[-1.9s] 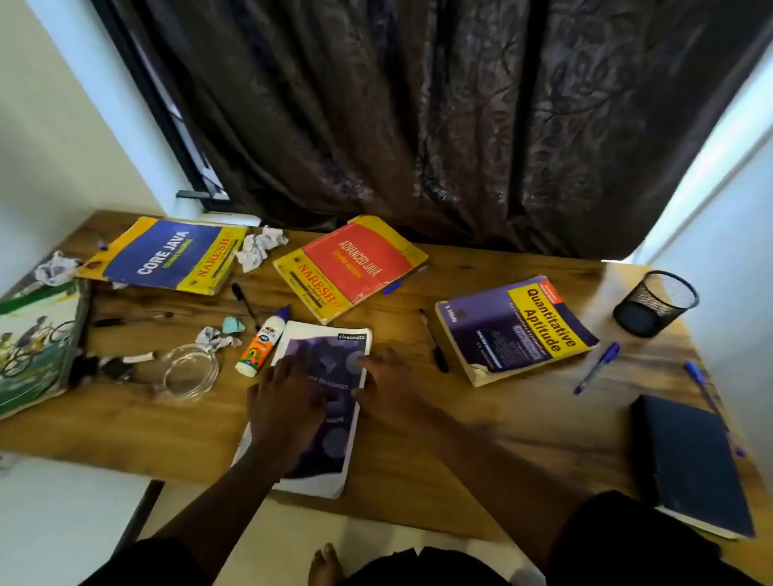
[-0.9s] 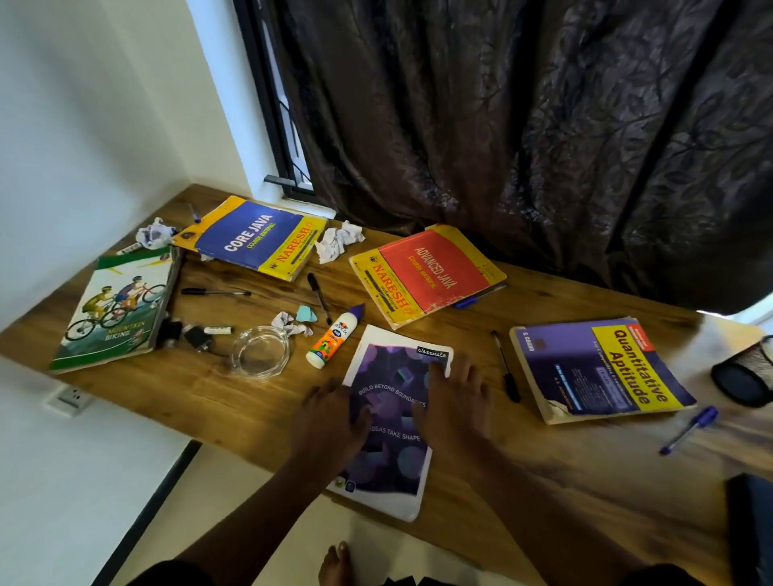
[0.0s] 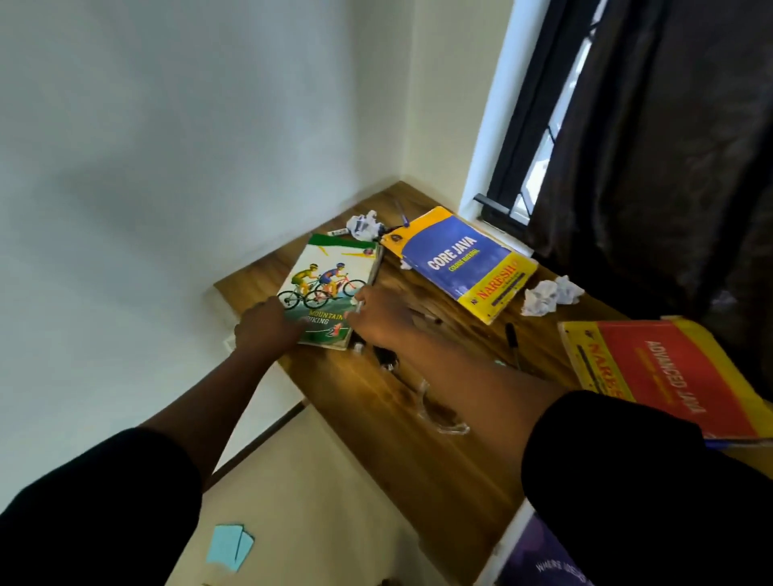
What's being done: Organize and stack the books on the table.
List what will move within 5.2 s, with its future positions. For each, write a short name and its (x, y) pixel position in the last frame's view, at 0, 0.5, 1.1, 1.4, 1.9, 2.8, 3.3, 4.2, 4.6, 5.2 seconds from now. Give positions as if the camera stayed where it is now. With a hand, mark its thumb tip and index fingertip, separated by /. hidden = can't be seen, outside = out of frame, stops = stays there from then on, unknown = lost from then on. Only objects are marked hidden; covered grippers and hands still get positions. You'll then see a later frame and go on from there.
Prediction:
green Mountain Biking notebook: (326, 288) (321, 285) (365, 276) (449, 360) (586, 544) stops
left hand: (316, 321)/(284, 315) (290, 291)/(282, 293) (314, 291)/(310, 283) (402, 391)/(403, 371) (532, 528)/(532, 517) (693, 565)/(692, 519) outside outside outside outside
right hand: (344, 314)/(355, 304) (337, 321)/(351, 308) (395, 302)/(404, 298) (497, 391)/(506, 366) outside/(656, 571) outside outside outside outside outside

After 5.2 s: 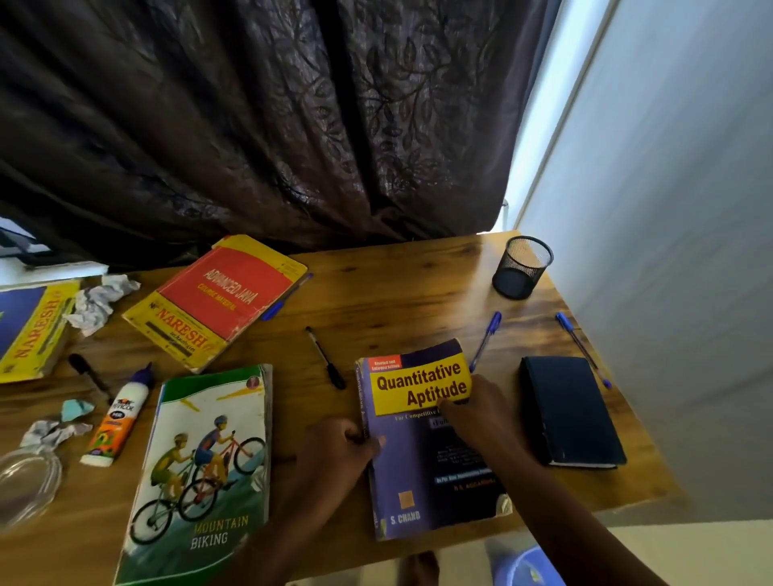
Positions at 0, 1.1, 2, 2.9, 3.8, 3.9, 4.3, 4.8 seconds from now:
purple Quantitative Aptitude book: (432, 437) (423, 410) (423, 410) (423, 410) hidden hidden hidden hidden
red and yellow Advanced Java book: (217, 300) (211, 297) (210, 291) (179, 321) (422, 425) (432, 433) (434, 433) (414, 407)
left hand: (386, 434)/(368, 450) (165, 299)/(163, 310) (133, 287)/(119, 284) (78, 368)/(66, 342) (372, 464)/(352, 447) (385, 471)/(365, 458) (374, 455)/(359, 454) (324, 433)/(312, 428)
right hand: (437, 401)/(446, 392) (247, 294)/(256, 273) (221, 300)/(241, 284) (224, 311)/(237, 304) (456, 393)/(450, 374) (463, 398)/(457, 382) (458, 401)/(472, 372) (395, 383)/(402, 344)

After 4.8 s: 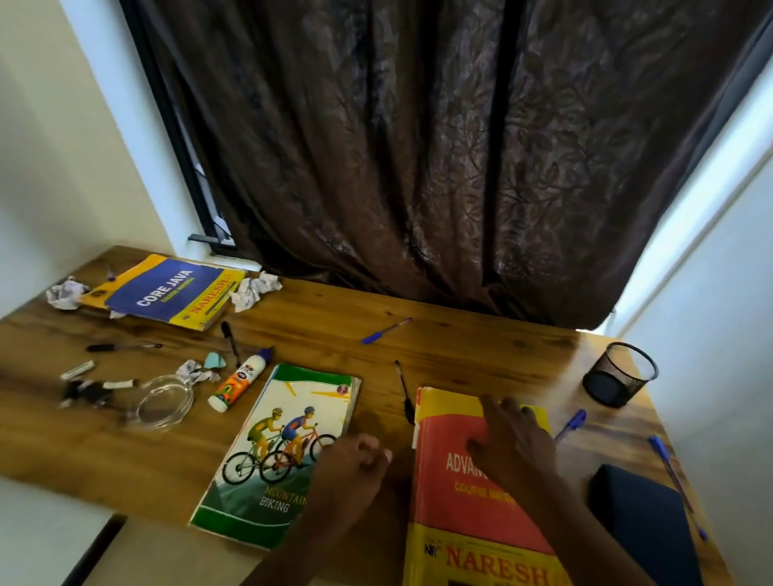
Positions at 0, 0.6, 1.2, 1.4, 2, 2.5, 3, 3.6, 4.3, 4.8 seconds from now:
blue and yellow Core Java book: (167, 291) (167, 291) (152, 280) (153, 276) (140, 242) (112, 215) (213, 195) (305, 317) (479, 471) (492, 488)
left hand: (393, 451)/(384, 444) (188, 326)/(191, 324) (183, 295)/(183, 305) (184, 294)/(176, 304) (163, 250)/(157, 251) (144, 233)/(138, 231) (165, 244)/(188, 232) (259, 355)/(268, 337) (427, 458)/(411, 440) (433, 469)/(423, 461)
right hand: (466, 433)/(481, 401) (243, 361)/(246, 332) (238, 335)/(249, 309) (243, 340)/(251, 312) (242, 336)/(248, 312) (256, 326)/(266, 310) (283, 248)/(231, 251) (341, 333)/(341, 318) (517, 460)/(520, 432) (530, 483)/(552, 469)

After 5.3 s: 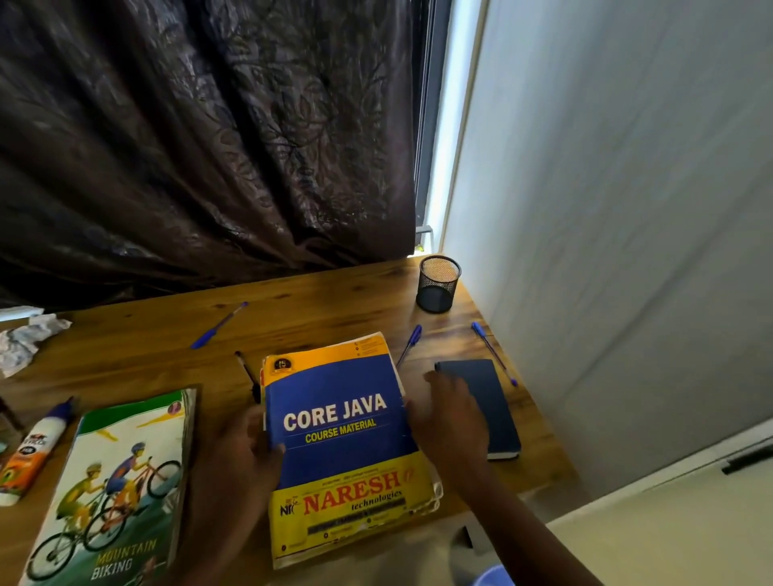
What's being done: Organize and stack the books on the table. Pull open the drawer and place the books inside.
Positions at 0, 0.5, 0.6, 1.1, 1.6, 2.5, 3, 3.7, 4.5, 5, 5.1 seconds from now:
small dark navy book: (483, 406) (469, 402) (470, 404) (478, 403) (463, 372) (331, 422) stops
wooden drawer: hidden hidden hidden hidden hidden hidden (379, 555) (379, 555) (322, 574) outside outside
left hand: (288, 444)/(270, 411) (480, 398)/(472, 396) (481, 388)/(467, 397) (489, 388)/(477, 402) (457, 378)/(437, 360) (313, 450)/(305, 436) (267, 499)/(267, 489) outside outside/(279, 570) outside outside
right hand: (405, 395)/(426, 375) (469, 397)/(506, 392) (479, 396)/(501, 401) (503, 389)/(511, 401) (480, 363)/(488, 372) (332, 418)/(353, 409) (326, 455)/(349, 414) outside (434, 540)/(399, 544) outside outside

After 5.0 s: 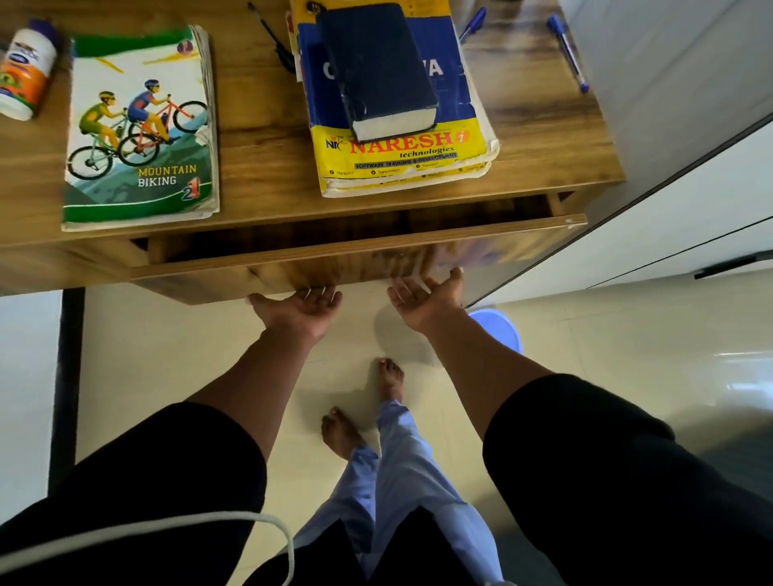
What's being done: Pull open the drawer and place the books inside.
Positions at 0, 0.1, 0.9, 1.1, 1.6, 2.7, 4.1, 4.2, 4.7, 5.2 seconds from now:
wooden drawer: (362, 262) (362, 268) (377, 324) (377, 324) (378, 323) (399, 414) (391, 385) stops
left hand: (257, 283)/(319, 276) (258, 290)/(322, 282) (341, 376)/(349, 378) (359, 377)/(350, 371) (351, 351)/(332, 318) (383, 484)/(357, 463) (332, 310)/(331, 319) (325, 256)/(325, 274) (350, 68)/(343, 110) (372, 47)/(352, 74)
right hand: (455, 265)/(414, 271) (446, 268)/(409, 279) (424, 341)/(405, 359) (398, 356)/(398, 364) (424, 333)/(421, 311) (436, 481)/(446, 429) (417, 296)/(427, 299) (422, 233)/(435, 232) (420, 73)/(470, 98) (415, 71)/(445, 106)

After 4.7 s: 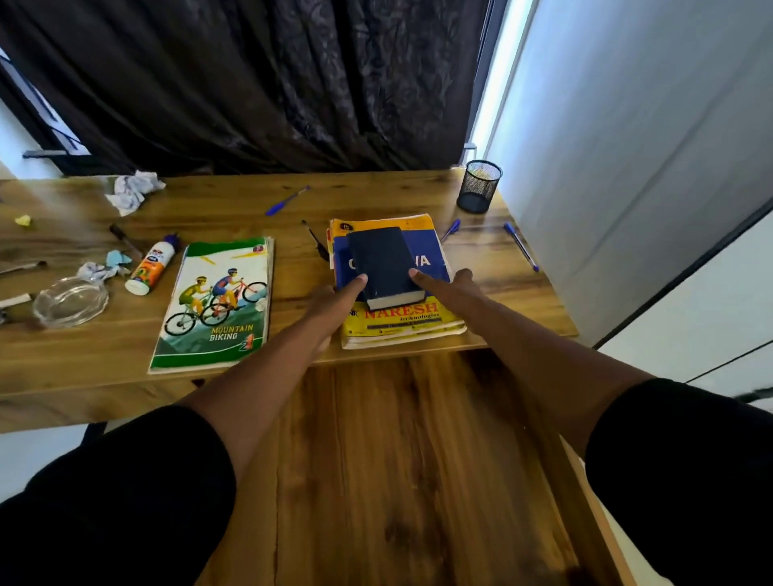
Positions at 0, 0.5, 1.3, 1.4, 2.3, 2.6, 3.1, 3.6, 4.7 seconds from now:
blue and yellow Core Java book: (393, 278) (395, 275) (416, 323) (419, 346) (483, 518) (495, 510) (503, 503) (500, 501) (491, 512)
small dark navy book: (385, 266) (386, 265) (406, 309) (410, 333) (470, 515) (483, 508) (491, 502) (489, 498) (494, 518)
left hand: (366, 271)/(361, 291) (380, 259)/(368, 271) (397, 315)/(382, 320) (400, 341)/(375, 339) (461, 532)/(433, 501) (478, 526)/(439, 497) (483, 523)/(444, 492) (476, 517)/(437, 491) (257, 395)/(249, 390)
right hand: (412, 271)/(449, 280) (408, 271)/(433, 283) (443, 330)/(460, 319) (447, 361)/(461, 340) (501, 536)/(503, 485) (510, 523)/(518, 478) (512, 507)/(531, 467) (507, 505)/(531, 465) (329, 390)/(341, 337)

